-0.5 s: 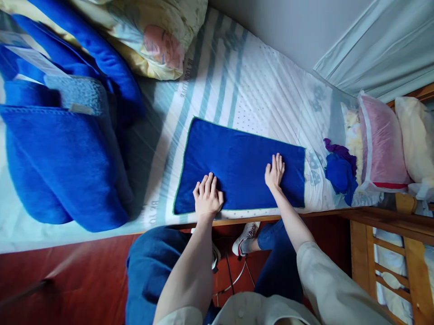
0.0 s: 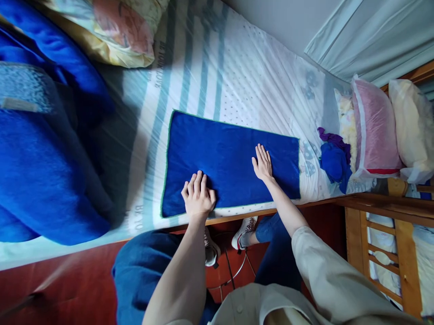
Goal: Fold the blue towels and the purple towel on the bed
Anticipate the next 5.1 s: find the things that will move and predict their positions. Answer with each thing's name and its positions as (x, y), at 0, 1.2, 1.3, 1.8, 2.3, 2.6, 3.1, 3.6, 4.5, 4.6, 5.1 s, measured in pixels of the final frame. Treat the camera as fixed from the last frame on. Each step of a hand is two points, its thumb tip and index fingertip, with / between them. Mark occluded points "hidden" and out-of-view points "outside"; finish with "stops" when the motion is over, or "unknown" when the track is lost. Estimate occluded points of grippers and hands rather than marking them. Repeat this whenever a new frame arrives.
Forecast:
left hand: (211, 188)/(207, 173) (211, 189)/(206, 173) (211, 189)/(206, 174) (211, 189)/(206, 174) (211, 189)/(206, 174) (211, 189)/(206, 174) (211, 189)/(205, 174) (212, 189)/(206, 174) (229, 205)/(230, 191) (237, 214)/(242, 201) (252, 213)/(252, 209)
right hand: (253, 158)/(254, 146) (259, 153)/(262, 142) (237, 149)/(239, 136) (245, 146)/(244, 134) (281, 143)/(284, 136) (289, 142)/(294, 138) (287, 160)/(288, 152) (300, 178)/(300, 171) (296, 186)/(295, 178) (295, 187)/(295, 179) (286, 183)/(281, 178)

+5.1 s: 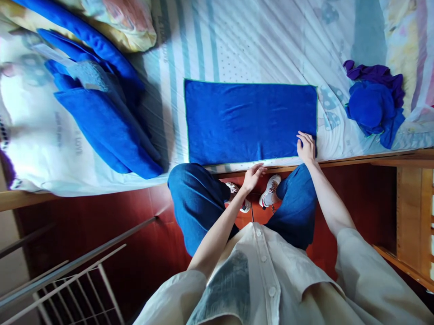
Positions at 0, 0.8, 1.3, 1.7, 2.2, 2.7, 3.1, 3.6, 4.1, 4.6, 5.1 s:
blue towel with green trim: (252, 122) (252, 122) (252, 124) (253, 128) (260, 154) (255, 194) (230, 232) (245, 247) (259, 253) (262, 236) (255, 135)
left hand: (262, 167)/(264, 164) (260, 161)/(261, 162) (260, 161)/(261, 163) (261, 171)/(259, 176) (235, 198)/(232, 195) (59, 209)/(81, 176) unknown
right hand: (299, 138)/(294, 134) (249, 83)/(251, 84) (250, 82)/(255, 84) (257, 76)/(263, 69) (303, 92)/(321, 83) (363, 169)/(376, 148) (361, 223)/(363, 183) (418, 226)/(427, 189) (421, 228)/(422, 192) (384, 227)/(393, 201) (339, 106)/(351, 94)

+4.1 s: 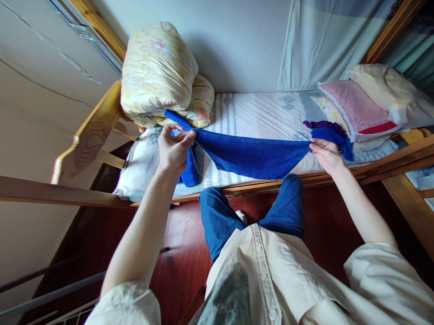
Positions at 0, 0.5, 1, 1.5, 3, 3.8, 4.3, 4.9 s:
blue towel with green trim: (252, 155) (255, 165) (253, 144) (248, 150) (247, 164) stops
left hand: (199, 132)/(180, 131) (205, 151)/(194, 146) (217, 122)/(210, 121) (219, 161)/(217, 159) (226, 160)/(224, 162) (222, 151)/(221, 150) (225, 153)/(221, 148) (235, 158)/(231, 153)
right hand: (307, 146)/(311, 141) (304, 156)/(309, 150) (285, 128)/(290, 125) (275, 159)/(277, 156) (268, 158)/(268, 156) (268, 147)/(267, 146) (264, 145)/(266, 141) (260, 154)/(261, 146)

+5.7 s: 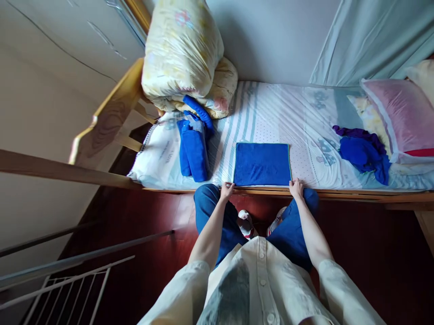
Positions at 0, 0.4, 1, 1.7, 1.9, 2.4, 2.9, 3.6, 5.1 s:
left hand: (234, 183)/(232, 184) (234, 181)/(231, 182) (232, 185)/(233, 181) (233, 176)/(234, 175) (233, 174)/(233, 173) (231, 178)/(230, 178) (232, 177)/(230, 177) (231, 177)/(231, 177) (231, 182)/(238, 176)
right hand: (289, 181)/(290, 181) (290, 181)/(291, 181) (286, 184)/(285, 179) (286, 177)/(286, 176) (286, 175)/(288, 175) (286, 176)/(289, 179) (287, 178)/(288, 180) (287, 177)/(288, 179) (288, 180)/(282, 176)

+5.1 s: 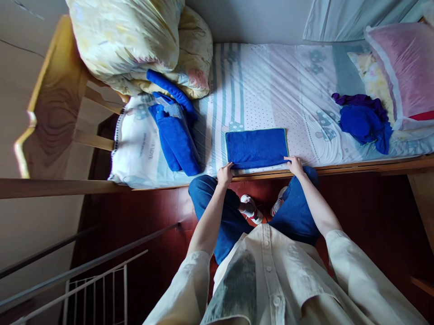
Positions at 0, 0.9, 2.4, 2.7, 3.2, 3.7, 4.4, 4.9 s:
blue towel with green trim: (257, 148) (258, 152) (258, 151) (258, 151) (258, 156) stops
right hand: (288, 161)/(281, 158) (288, 156)/(289, 157) (287, 164)/(281, 157) (289, 162)/(282, 157) (288, 161)/(286, 159) (288, 158)/(290, 161) stops

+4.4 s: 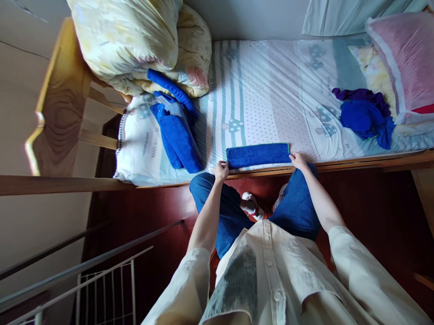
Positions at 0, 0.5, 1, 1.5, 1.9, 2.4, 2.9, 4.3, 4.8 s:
blue towel with green trim: (258, 155) (258, 155) (258, 155) (258, 155) (258, 154) (258, 153) (259, 158) (253, 156) (250, 152)
left hand: (226, 163)/(226, 163) (226, 163)/(226, 163) (233, 165)/(234, 160) (231, 171)/(236, 159) (230, 167)/(232, 158) (229, 160)/(228, 158) (227, 159)/(227, 160) (231, 156)/(229, 153) (232, 148)/(229, 143)
right hand: (289, 155)/(290, 159) (289, 156)/(290, 159) (286, 158)/(284, 156) (287, 162)/(282, 154) (288, 158)/(283, 152) (286, 152)/(287, 152) (287, 151)/(291, 158) (264, 152)/(267, 139) (237, 156)/(236, 148)

